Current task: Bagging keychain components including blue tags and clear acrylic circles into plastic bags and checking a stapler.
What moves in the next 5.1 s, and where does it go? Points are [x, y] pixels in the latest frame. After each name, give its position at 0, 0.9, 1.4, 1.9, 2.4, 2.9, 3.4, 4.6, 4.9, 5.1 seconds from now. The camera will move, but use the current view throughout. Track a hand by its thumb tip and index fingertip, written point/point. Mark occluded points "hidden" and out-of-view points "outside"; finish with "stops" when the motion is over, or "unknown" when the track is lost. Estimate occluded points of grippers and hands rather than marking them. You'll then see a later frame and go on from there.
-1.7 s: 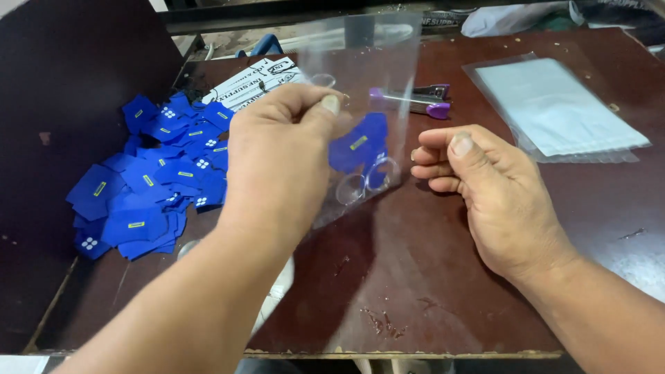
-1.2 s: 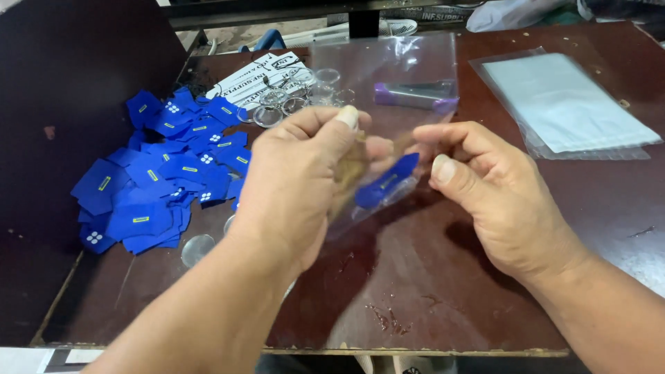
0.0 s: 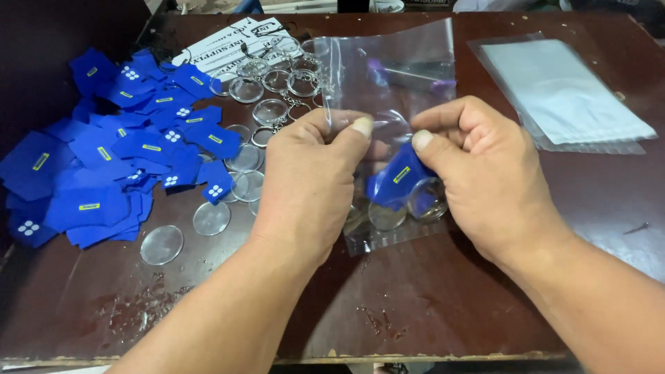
clear plastic bag with blue tag and keychain parts: [393, 156] [385, 160] [372, 179] [377, 190] [391, 212] [392, 214] [394, 219] [400, 198] [401, 193] [399, 205]
left hand: [366, 121]/[374, 129] [347, 129]/[356, 126] [334, 139]/[359, 134] [358, 139]/[361, 139] [386, 179]/[392, 159] [377, 148]/[367, 161] [376, 163]/[384, 165] [365, 155]/[380, 148] [362, 155]/[377, 144] [364, 162]/[388, 138]
right hand: [419, 137]/[410, 132] [421, 154]/[427, 87] [405, 164]/[384, 129] [413, 158]/[400, 137] [412, 158]/[399, 139] [415, 151]/[404, 137] [408, 130]/[381, 145] [393, 142]/[392, 136] [403, 145]/[392, 133] [398, 143]/[389, 129]

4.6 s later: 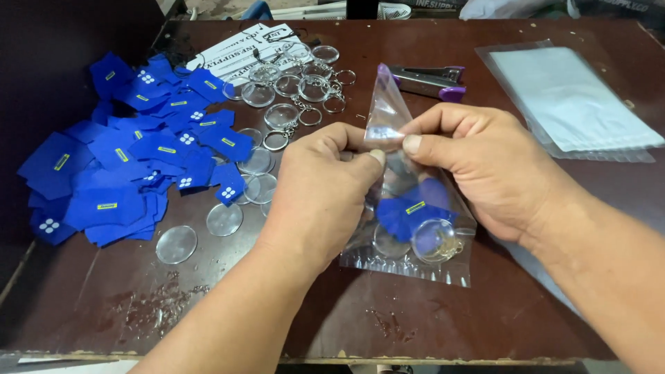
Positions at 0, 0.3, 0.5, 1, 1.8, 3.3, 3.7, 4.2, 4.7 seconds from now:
clear plastic bag with blue tag and keychain parts: [408, 203] [409, 198] [407, 210] [411, 213] [420, 217] [415, 211] [416, 212] [415, 218] [409, 220]
left hand: [374, 161]/[389, 154] [371, 160]/[386, 150] [373, 168]/[397, 144] [373, 170]/[402, 149] [372, 175]/[400, 152] [383, 167]/[384, 176] [380, 178]/[404, 153] [386, 178]/[397, 170] [387, 175]/[389, 177]
right hand: [402, 147]/[400, 142] [412, 151]/[400, 139] [406, 149]/[397, 135] [409, 151]/[409, 141] [423, 124]/[401, 131] [411, 157]/[413, 160] [426, 161]/[415, 149] [408, 177]/[406, 169] [403, 160]/[399, 170]

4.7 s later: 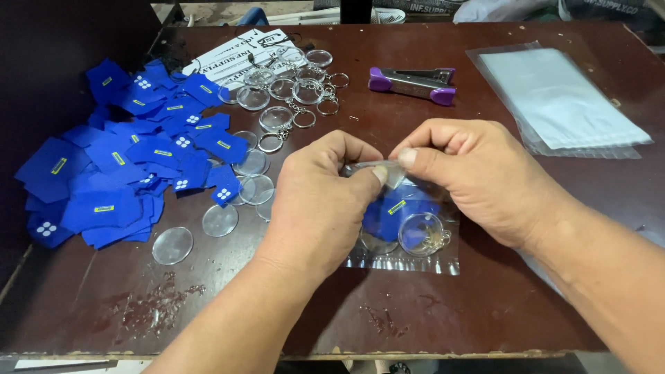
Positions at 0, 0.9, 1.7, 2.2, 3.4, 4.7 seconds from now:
purple and metal stapler: [412, 84] [412, 84] [412, 84] [412, 84] [407, 87] [420, 119]
left hand: [380, 172]/[382, 174] [381, 159]/[374, 167] [324, 106]/[371, 152] [380, 163]/[376, 175] [372, 166]/[376, 177] [378, 170]/[379, 182]
right hand: [396, 157]/[392, 168] [396, 164]/[397, 166] [399, 161]/[398, 168] [403, 159]/[402, 166] [408, 94]/[410, 82] [412, 88]/[409, 123]

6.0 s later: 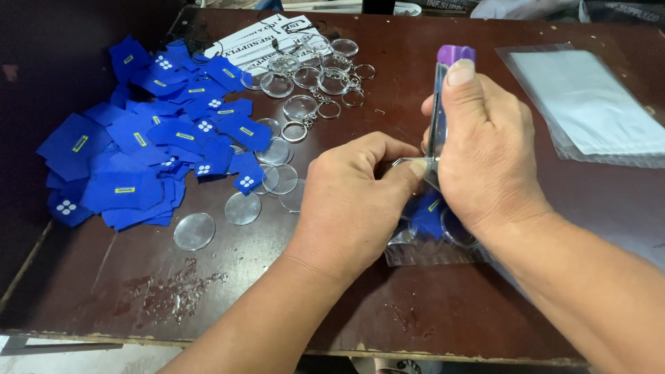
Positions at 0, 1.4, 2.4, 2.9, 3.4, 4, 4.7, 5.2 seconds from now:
clear plastic bag with blue tag and keychain parts: [428, 216] [439, 222] [543, 198] [635, 178] stops
purple and metal stapler: [443, 109] [432, 143] stops
left hand: [420, 167]/[425, 170] [400, 172]/[410, 179] [410, 159]/[409, 150] [410, 160]/[415, 156] [408, 162]/[418, 164] [410, 166]/[418, 166] [411, 167]/[415, 167] [411, 170]/[402, 160]
right hand: [464, 61]/[427, 118] [425, 98]/[436, 105] unknown

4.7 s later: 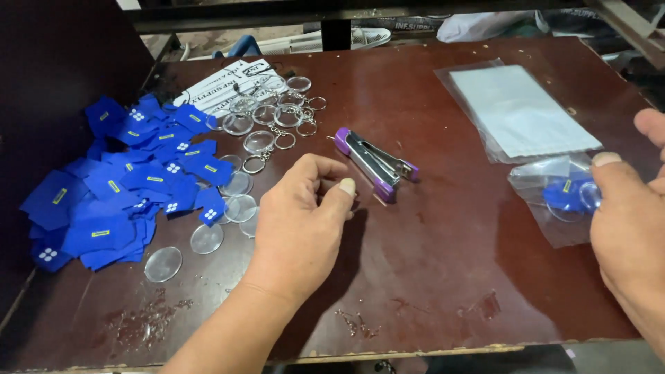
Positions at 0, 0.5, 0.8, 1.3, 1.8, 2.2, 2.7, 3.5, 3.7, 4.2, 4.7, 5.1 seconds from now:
stack of empty clear plastic bags: [517, 111] [517, 111] [517, 111] [517, 111] [517, 111] [504, 111] [499, 112] [499, 113] [497, 112] [505, 105] stops
left hand: [344, 187]/[351, 186] [347, 189]/[343, 181] [347, 195]/[345, 186] [342, 191]/[350, 190] [346, 191]/[356, 196] [348, 190]/[357, 191] [348, 192]/[357, 196] stops
right hand: [604, 151]/[639, 115] [533, 183]/[532, 147] [514, 198]/[511, 163] [511, 179]/[517, 138] [523, 141]/[523, 121] [539, 133]/[528, 125] [528, 140]/[520, 137] [530, 140]/[532, 136] [530, 138]/[529, 140] [532, 134]/[526, 139] [536, 138]/[536, 137] [537, 138]/[535, 134]

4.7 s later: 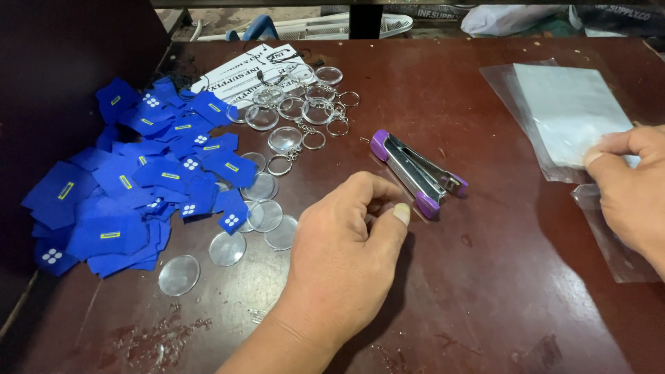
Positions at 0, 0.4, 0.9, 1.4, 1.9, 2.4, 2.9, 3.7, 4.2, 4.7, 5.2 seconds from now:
purple and metal stapler: [418, 172] [418, 172] [418, 172] [418, 172] [418, 172] [418, 172] [418, 172] [435, 179] [415, 166] [372, 178] [371, 179]
stack of empty clear plastic bags: [569, 116] [570, 116] [566, 115] [565, 112] [568, 114] [592, 121] stops
left hand: [396, 213]/[406, 214] [396, 212]/[407, 212] [396, 216]/[406, 212] [397, 213]/[407, 211] [396, 213]/[405, 216] [397, 213]/[408, 214] [397, 212]/[408, 215] [431, 202]/[435, 131] [402, 183]/[394, 166] [318, 143]/[335, 131] [355, 204]/[338, 152]
right hand: [597, 153]/[596, 152] [598, 153]/[595, 148] [592, 158]/[595, 154] [596, 146]/[597, 167] [599, 154]/[596, 157] [635, 125]/[637, 100] [567, 149]/[567, 150] [466, 163]/[441, 170] [443, 147]/[415, 168] [485, 177]/[467, 177] [467, 185]/[459, 187]

